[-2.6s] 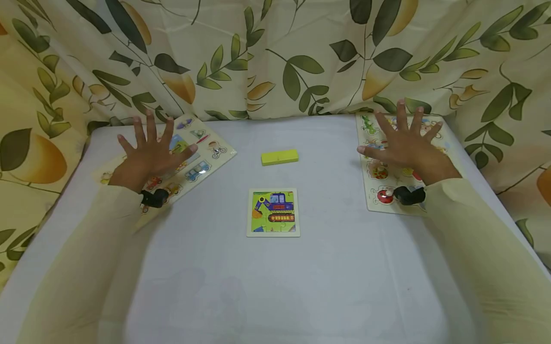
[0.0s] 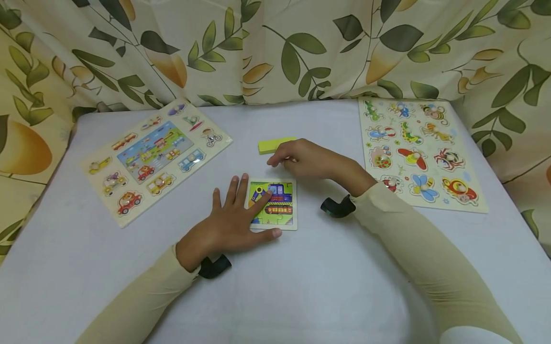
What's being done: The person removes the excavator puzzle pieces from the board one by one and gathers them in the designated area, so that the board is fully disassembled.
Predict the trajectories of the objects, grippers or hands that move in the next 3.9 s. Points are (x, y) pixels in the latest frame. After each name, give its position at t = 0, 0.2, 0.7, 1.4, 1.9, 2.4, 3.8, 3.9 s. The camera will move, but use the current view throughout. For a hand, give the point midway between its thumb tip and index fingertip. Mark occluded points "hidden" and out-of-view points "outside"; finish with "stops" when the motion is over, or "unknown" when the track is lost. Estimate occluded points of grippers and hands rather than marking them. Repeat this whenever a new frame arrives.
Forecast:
left hand: (285, 209) (285, 211) (282, 220) unknown
right hand: (286, 165) (280, 170) (266, 180) (264, 185) (264, 181) (262, 183) (268, 185) (268, 185)

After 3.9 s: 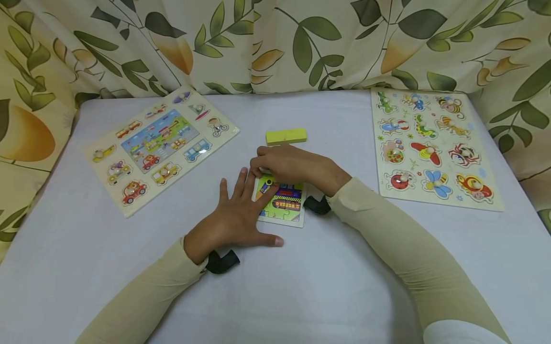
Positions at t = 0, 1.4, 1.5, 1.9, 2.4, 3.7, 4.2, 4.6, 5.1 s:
green jigsaw piece with excavator arm joint: (268, 180) (267, 180) (267, 180) (267, 180) (268, 181) (300, 172) (316, 176) (321, 184) (316, 186)
right hand: (276, 179) (273, 174) (274, 174) (275, 175) (277, 176) (308, 163) (324, 167) (328, 176) (323, 178)

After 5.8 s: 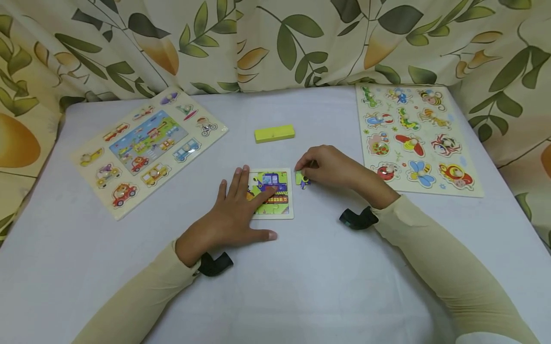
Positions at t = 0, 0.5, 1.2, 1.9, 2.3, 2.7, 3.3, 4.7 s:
right hand: (310, 172) (310, 174) (289, 169) (271, 174) (269, 176) (267, 176) (268, 178) (268, 172)

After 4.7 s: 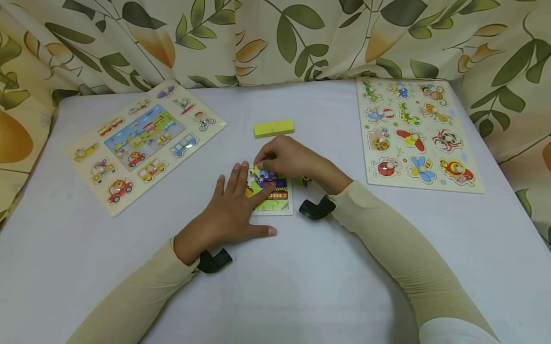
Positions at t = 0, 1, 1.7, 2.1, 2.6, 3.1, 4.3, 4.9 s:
jigsaw piece with blue cab window: (262, 173) (272, 172) (292, 173) (311, 173) (325, 176) stops
right hand: (267, 168) (278, 165) (297, 166) (316, 168) (328, 170) (327, 170) (326, 167) (314, 160)

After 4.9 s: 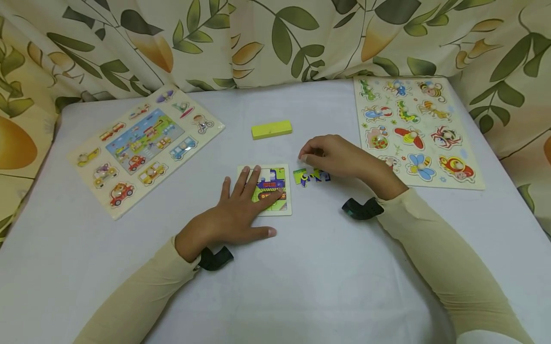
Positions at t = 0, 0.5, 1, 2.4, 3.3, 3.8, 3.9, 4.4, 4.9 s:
right hand: (312, 160) (298, 164) (289, 168) (282, 173) (279, 175) (276, 174) (276, 174) (282, 169) (283, 169)

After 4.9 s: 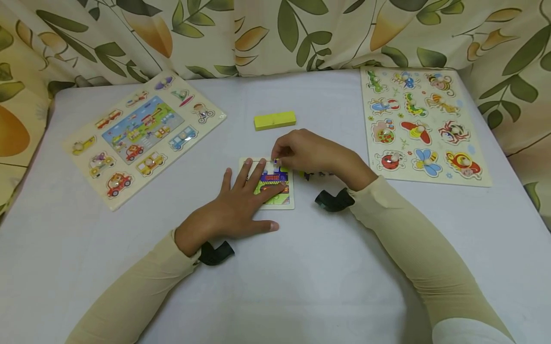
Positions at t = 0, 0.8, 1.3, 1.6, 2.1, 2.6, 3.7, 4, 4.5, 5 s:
green jigsaw piece with purple cab rear: (282, 166) (284, 164) (296, 165) (306, 165) (327, 167) (347, 169) stops
right hand: (287, 163) (291, 160) (303, 157) (312, 157) (334, 161) (354, 162) (354, 162) (355, 163) (347, 154) (340, 148)

